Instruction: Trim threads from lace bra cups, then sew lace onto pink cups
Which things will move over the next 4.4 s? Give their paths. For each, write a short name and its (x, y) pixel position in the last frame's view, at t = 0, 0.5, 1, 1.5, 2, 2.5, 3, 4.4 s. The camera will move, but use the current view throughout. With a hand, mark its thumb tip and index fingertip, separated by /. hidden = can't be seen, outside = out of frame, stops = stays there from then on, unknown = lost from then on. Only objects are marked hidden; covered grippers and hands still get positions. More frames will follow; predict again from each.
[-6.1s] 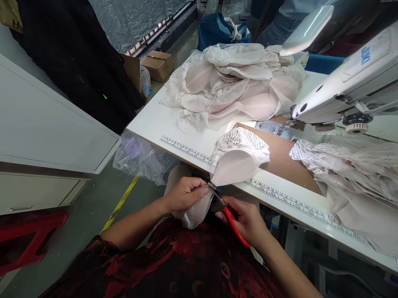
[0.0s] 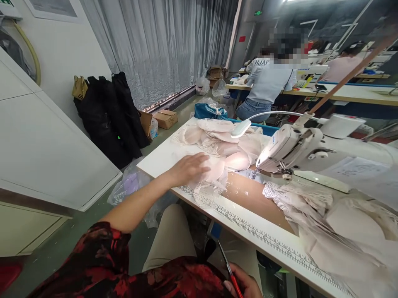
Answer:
red-handled scissors: hidden hidden hidden (234, 269) (206, 245) (202, 243) (209, 244) (215, 243)
pink lace bra cup pair: hidden (196, 146) (199, 149) (195, 204) (190, 204) (188, 206) (192, 204) (188, 242)
left hand: (194, 171)/(206, 171) (197, 153)/(196, 157) (203, 120)/(200, 126) (194, 209)/(191, 219) (186, 218)/(187, 224) (185, 220)/(187, 225) (186, 219)/(189, 225) (195, 227)/(202, 230)

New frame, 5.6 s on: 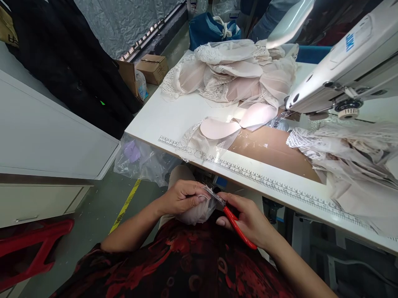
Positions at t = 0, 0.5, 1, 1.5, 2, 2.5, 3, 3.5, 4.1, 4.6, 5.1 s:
red-handled scissors: (229, 215) (232, 216) (255, 226) (275, 237) (279, 234) (272, 233) (266, 232) (262, 228) (268, 224) (233, 208) (229, 207)
pink lace bra cup pair: (199, 209) (203, 209) (213, 218) hidden outside outside outside outside hidden hidden hidden
pink lace bra cup pair: (238, 125) (238, 125) (238, 125) (238, 125) (238, 125) (238, 125) (238, 125) (248, 121) (228, 169) (214, 179) (212, 180)
left hand: (205, 200)/(213, 201) (207, 200)/(215, 202) (215, 241)/(231, 224) unknown
right hand: (217, 220)/(214, 204) (220, 217)/(220, 211) (243, 225)/(241, 222) (266, 248)/(261, 234) (270, 246)/(265, 228) (265, 246)/(258, 227) (257, 246)/(254, 228) (250, 242)/(245, 224) (252, 221)/(241, 203) (220, 210)/(214, 192) (217, 207)/(214, 194)

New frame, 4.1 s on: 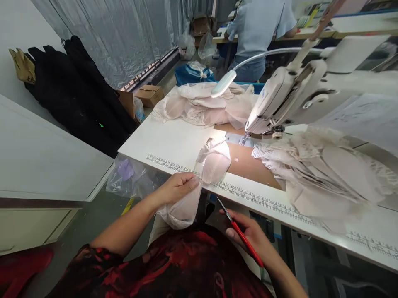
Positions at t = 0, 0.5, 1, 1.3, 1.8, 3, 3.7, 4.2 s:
red-handled scissors: (238, 230) (209, 217) (206, 217) (207, 216) (218, 221) (217, 214) (216, 232) (215, 232)
pink lace bra cup pair: (200, 180) (192, 190) (190, 191) (190, 190) (200, 189) (190, 222) (181, 221) (181, 221)
left hand: (198, 181)/(193, 190) (188, 193)/(190, 200) (185, 193)/(188, 201) (186, 194)/(191, 199) (195, 197)/(203, 198) (194, 207)/(201, 211) (191, 211)/(197, 215) (191, 212)/(197, 216)
right hand: (224, 228)/(218, 213) (198, 219)/(194, 204) (196, 217)/(195, 206) (197, 217)/(196, 207) (206, 219)/(206, 208) (203, 211)/(203, 201) (204, 235)/(200, 216) (204, 234)/(202, 221)

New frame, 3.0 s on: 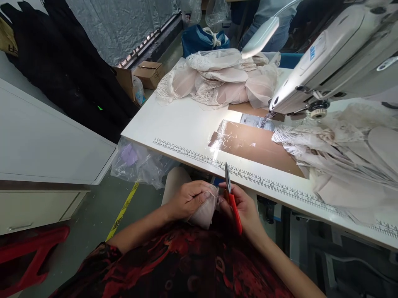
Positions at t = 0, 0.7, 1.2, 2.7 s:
red-handled scissors: (233, 201) (230, 218) (229, 218) (244, 217)
pink lace bra cup pair: (204, 209) (195, 208) (195, 208) hidden
right hand: (218, 199)/(217, 187) (218, 221)/(213, 202) (218, 220)/(215, 208) (235, 226)/(240, 218)

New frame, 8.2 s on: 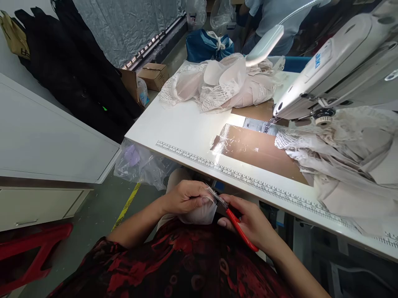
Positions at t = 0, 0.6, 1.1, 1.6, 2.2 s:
red-handled scissors: (232, 218) (232, 217) (243, 220) (254, 229) (270, 236)
pink lace bra cup pair: (200, 209) (203, 209) (210, 214) (277, 236) outside
left hand: (209, 200)/(216, 203) (210, 202)/(217, 203) (211, 205)/(217, 194) (243, 243)/(315, 241) outside
right hand: (219, 219)/(215, 201) (220, 216)/(220, 209) (228, 216)/(228, 214) (244, 236)/(247, 232) (260, 248)/(265, 241)

